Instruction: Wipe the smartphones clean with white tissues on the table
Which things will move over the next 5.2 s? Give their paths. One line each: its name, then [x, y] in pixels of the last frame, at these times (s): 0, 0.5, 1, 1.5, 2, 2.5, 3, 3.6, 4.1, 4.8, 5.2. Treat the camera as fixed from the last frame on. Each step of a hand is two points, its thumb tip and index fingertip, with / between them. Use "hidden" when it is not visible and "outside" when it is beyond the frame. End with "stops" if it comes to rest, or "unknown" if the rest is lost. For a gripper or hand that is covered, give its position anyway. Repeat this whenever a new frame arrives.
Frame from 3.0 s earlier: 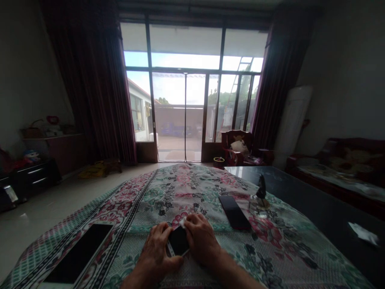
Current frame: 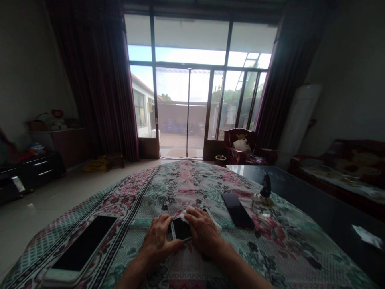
white tissue: [183, 215] [195, 208] [186, 214] [196, 207] [201, 206] [207, 216] [202, 206] [209, 217] [207, 217] [193, 225] [207, 209]
right hand: [191, 225]/[182, 217] [202, 217]/[195, 210] [195, 224]/[185, 217] [202, 216]/[195, 210] [205, 210]/[201, 207] [214, 220]/[211, 221] [207, 208]/[202, 210] [217, 221]/[211, 223] [215, 219]/[211, 221] [200, 224]/[197, 227] [211, 211]/[207, 214]

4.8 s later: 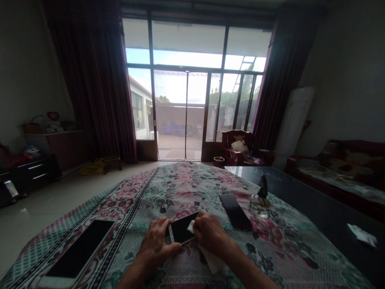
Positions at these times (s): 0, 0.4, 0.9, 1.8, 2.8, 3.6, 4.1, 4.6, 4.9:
white tissue: [191, 227] [205, 211] [187, 220] [183, 220] [193, 210] [192, 211] [185, 217] [184, 217] [187, 214]
right hand: [198, 226]/[195, 229] [209, 213]/[206, 216] [195, 225]/[189, 228] [192, 229]/[183, 227] [200, 219]/[192, 215] [200, 220]/[192, 213] [193, 227]/[184, 221] [192, 230]/[182, 218] [195, 224]/[186, 217]

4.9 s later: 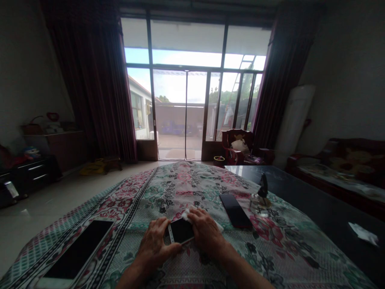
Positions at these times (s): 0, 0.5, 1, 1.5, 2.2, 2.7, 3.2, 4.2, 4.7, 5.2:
white tissue: [186, 214] [191, 211] [177, 222] [192, 210] [184, 216] [178, 222] [190, 212] [190, 211] [185, 214] [185, 215]
right hand: [195, 224]/[185, 216] [199, 220]/[190, 214] [187, 234]/[176, 229] [201, 220]/[192, 214] [193, 226]/[183, 222] [187, 231]/[176, 228] [199, 222]/[189, 217] [199, 223]/[189, 216] [196, 225]/[185, 218] [194, 227]/[184, 221]

